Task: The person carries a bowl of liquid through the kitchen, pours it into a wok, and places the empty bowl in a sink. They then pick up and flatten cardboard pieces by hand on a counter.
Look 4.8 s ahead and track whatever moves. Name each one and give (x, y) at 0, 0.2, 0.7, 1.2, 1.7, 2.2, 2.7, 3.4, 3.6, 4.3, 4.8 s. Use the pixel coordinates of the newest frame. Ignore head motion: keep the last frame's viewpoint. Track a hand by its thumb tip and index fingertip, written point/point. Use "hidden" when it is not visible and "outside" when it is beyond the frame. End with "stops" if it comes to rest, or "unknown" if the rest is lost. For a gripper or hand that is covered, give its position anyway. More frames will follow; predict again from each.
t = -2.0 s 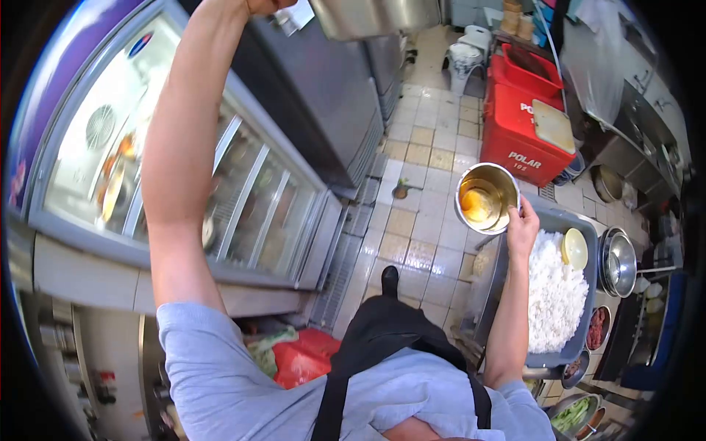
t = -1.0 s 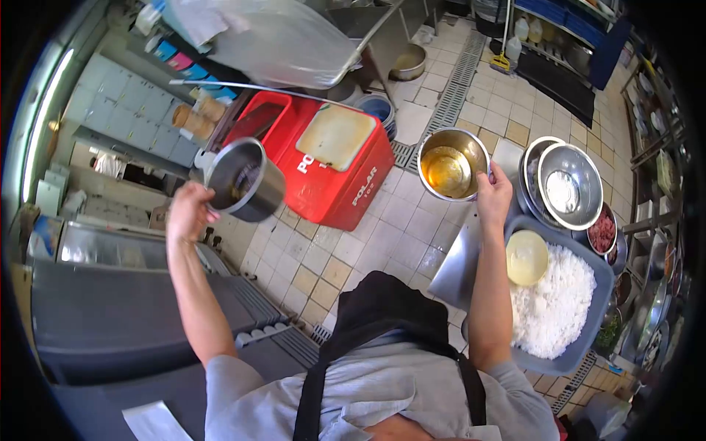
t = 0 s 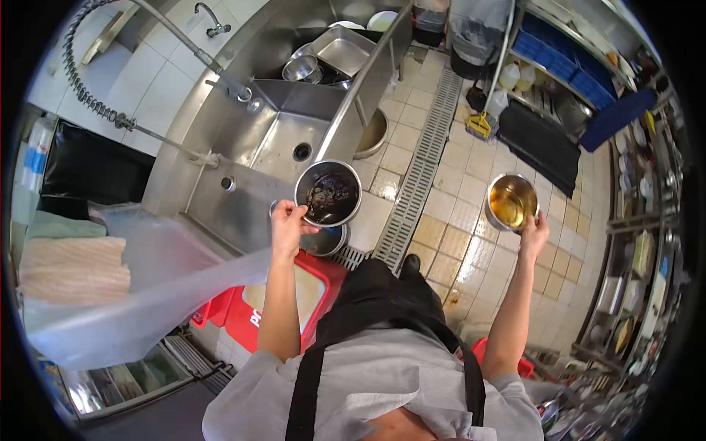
steel cup with amber liquid: (511, 203) (483, 115) (409, 21) outside outside outside outside hidden hidden hidden hidden
steel pot of dark sauce: (328, 194) (323, 123) (322, 21) outside outside outside (549, 54) (636, 122) (648, 134) (656, 123) (650, 95)
left hand: (304, 206)/(299, 208) (302, 153)/(299, 156) (305, 55)/(303, 58) (323, 23)/(322, 24) (347, 13)/(345, 13) (416, 10)/(413, 9) (527, 50)/(524, 48) (624, 117)/(623, 114) (638, 128)/(637, 126) (648, 121)/(647, 119) (643, 93)/(642, 92)
right hand: (529, 213)/(536, 209) (503, 114)/(503, 109) (419, 9)/(418, 9) outside (412, 13)/(409, 15) (496, 163)/(493, 163) (520, 229)/(517, 229) (585, 230)/(583, 227) (595, 237)/(594, 237) (665, 177)/(664, 177) (658, 138)/(656, 138)

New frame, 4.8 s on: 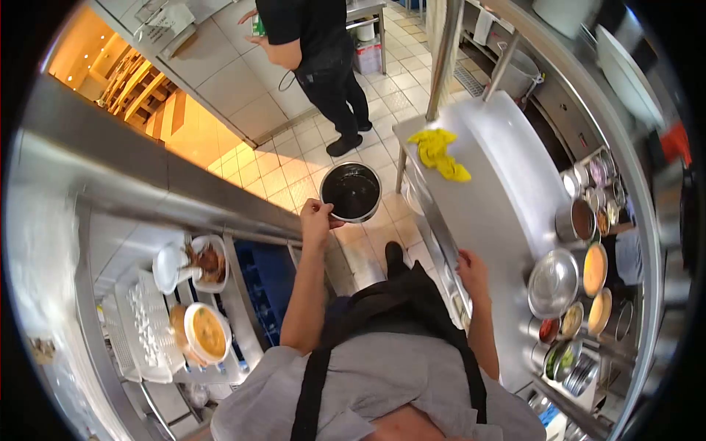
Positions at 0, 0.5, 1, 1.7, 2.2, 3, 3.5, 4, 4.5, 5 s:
steel pot of dark sauce: (350, 193) (364, 62) (407, 20) outside (329, 6) stops
left hand: (330, 204)/(326, 206) (348, 67)/(343, 68) (395, 21)/(393, 22) (357, 1)/(355, 2) (326, 11)/(322, 14) (392, 18)/(394, 19) outside outside outside outside
right hand: (460, 260)/(459, 253) (430, 143)/(430, 140) (435, 139)/(441, 136) (456, 79)/(459, 81) (467, 73)/(466, 78) outside/(457, 0) outside outside outside outside

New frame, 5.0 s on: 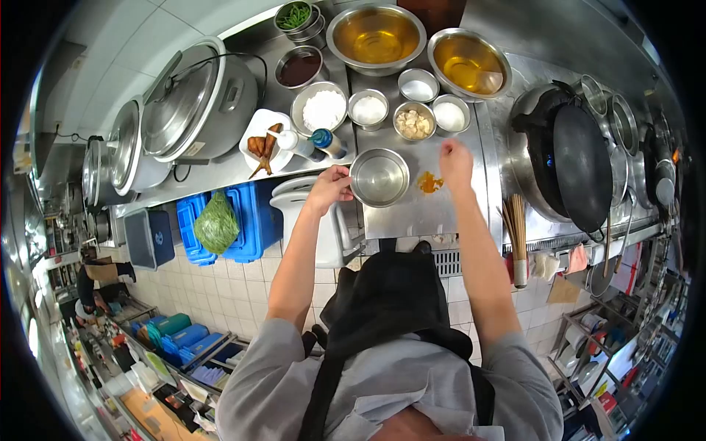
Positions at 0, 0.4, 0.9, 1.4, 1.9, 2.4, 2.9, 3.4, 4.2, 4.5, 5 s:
steel pot of clear liquid: (378, 178) (381, 178) (381, 178) (381, 178) (381, 178) (381, 178) (381, 178) (381, 178) (381, 178) (381, 176) (403, 198)
small steel cup of garlic: (414, 122) (414, 123) (460, 154) (466, 157) (459, 167) (463, 280) (406, 435) outside hidden hidden hidden
small steel cup of white seasoning: (368, 109) (366, 104) (415, 126) (415, 134) (417, 132) (456, 207) (443, 416) outside hidden hidden outside
small steel cup of fine white powder: (418, 87) (418, 87) (417, 84) (419, 94) (431, 102) (501, 183) (464, 420) outside hidden hidden outside
small steel cup of white granules: (449, 115) (449, 115) (449, 115) (484, 129) (488, 142) (508, 257) outside outside hidden hidden hidden
left hand: (350, 179)/(349, 176) (384, 118)/(382, 112) (414, 110)/(419, 101) (427, 120)/(424, 110) (425, 120)/(428, 112) (480, 206)/(485, 199) (456, 417)/(457, 421) outside (383, 235)/(388, 240) (368, 193)/(362, 191) (380, 214)/(378, 208)
right hand: (441, 148)/(441, 144) (437, 127)/(443, 126) (477, 142)/(478, 138) (486, 161)/(489, 151) (483, 161)/(481, 161) (482, 291)/(488, 290) outside outside (464, 411)/(473, 404) (475, 389)/(483, 381) (455, 387)/(462, 379)

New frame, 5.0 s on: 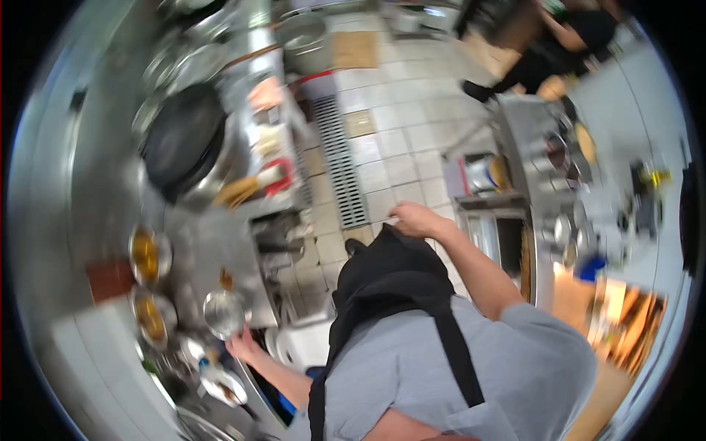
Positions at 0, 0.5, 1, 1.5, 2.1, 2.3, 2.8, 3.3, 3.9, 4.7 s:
steel pot of clear liquid: (226, 314) (339, 217) (532, 188) (567, 211) (569, 216) (569, 216) hidden hidden hidden hidden
left hand: (238, 330)/(234, 332) (331, 241)/(320, 242) (522, 187)/(518, 183) (560, 205)/(559, 200) (544, 192)/(543, 196) (512, 158)/(518, 160) (328, 116)/(353, 105) (239, 199)/(252, 182) (199, 299)/(202, 295) (152, 290)/(151, 287)
right hand: (400, 225)/(393, 216) (484, 213)/(486, 201) (549, 229)/(561, 221) (556, 246)/(567, 239) (561, 199)/(562, 191) (502, 170)/(498, 151) (341, 115)/(331, 107) (253, 183)/(254, 186) (171, 240)/(172, 241) (155, 236)/(155, 235)

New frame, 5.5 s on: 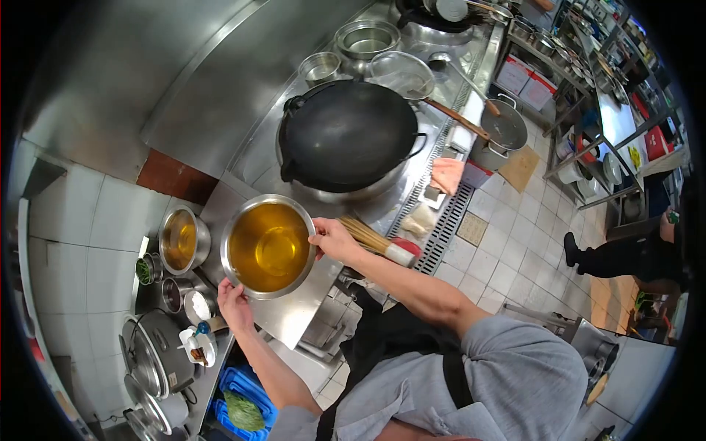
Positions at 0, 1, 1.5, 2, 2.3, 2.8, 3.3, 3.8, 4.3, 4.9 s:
steel bowl of oil: (269, 246) (493, 94) (486, 57) (469, 47) (462, 49) stops
long steel ladle: (467, 82) (467, 82) (467, 82) (467, 82) (467, 82) (467, 82) (460, 72) (457, 102) (447, 103) (447, 103)
left hand: (239, 285)/(232, 275) (471, 96)/(466, 87) (467, 54)/(461, 49) (457, 44)/(452, 41) (450, 48)/(446, 45) (447, 50)/(443, 52) (475, 114)/(470, 116) (477, 267)/(474, 269) (395, 319)/(393, 318) (268, 338)/(268, 336)
right hand: (311, 237)/(304, 232) (535, 104)/(530, 97) (519, 61)/(516, 58) (497, 47)/(493, 46) (489, 46)/(484, 44) (489, 70)/(492, 76) (480, 98)/(486, 102) (480, 123)/(487, 128) (374, 166)/(367, 165) (199, 249)/(202, 249)

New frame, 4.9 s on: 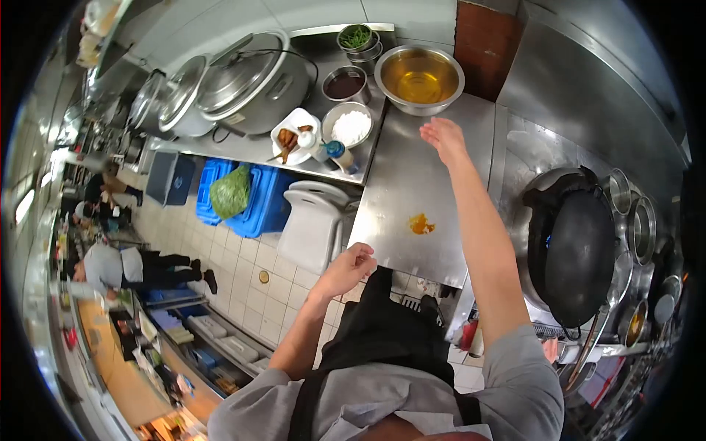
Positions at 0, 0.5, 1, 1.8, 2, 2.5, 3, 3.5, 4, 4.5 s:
large steel bowl of oil: (419, 79) (419, 80) (430, 116) (452, 169) (441, 161) (439, 158) (453, 171) (472, 186) (555, 264) (572, 301)
left hand: (373, 260)/(371, 253) (374, 94)/(375, 92) (401, 74)/(404, 80) (425, 125)/(426, 126) (420, 124)/(419, 126) (413, 135)/(413, 135) (424, 127)/(423, 132) (445, 135)/(445, 139) (541, 200)/(538, 204) (566, 246)/(565, 249)
right hand: (435, 118)/(434, 120) (432, 105)/(432, 108) (442, 148)/(444, 151) (484, 233)/(482, 234) (576, 320)/(576, 322) (572, 328)/(568, 329) (481, 220)/(480, 218) (500, 236)/(499, 238) (571, 323)/(569, 321) (584, 351)/(583, 352)

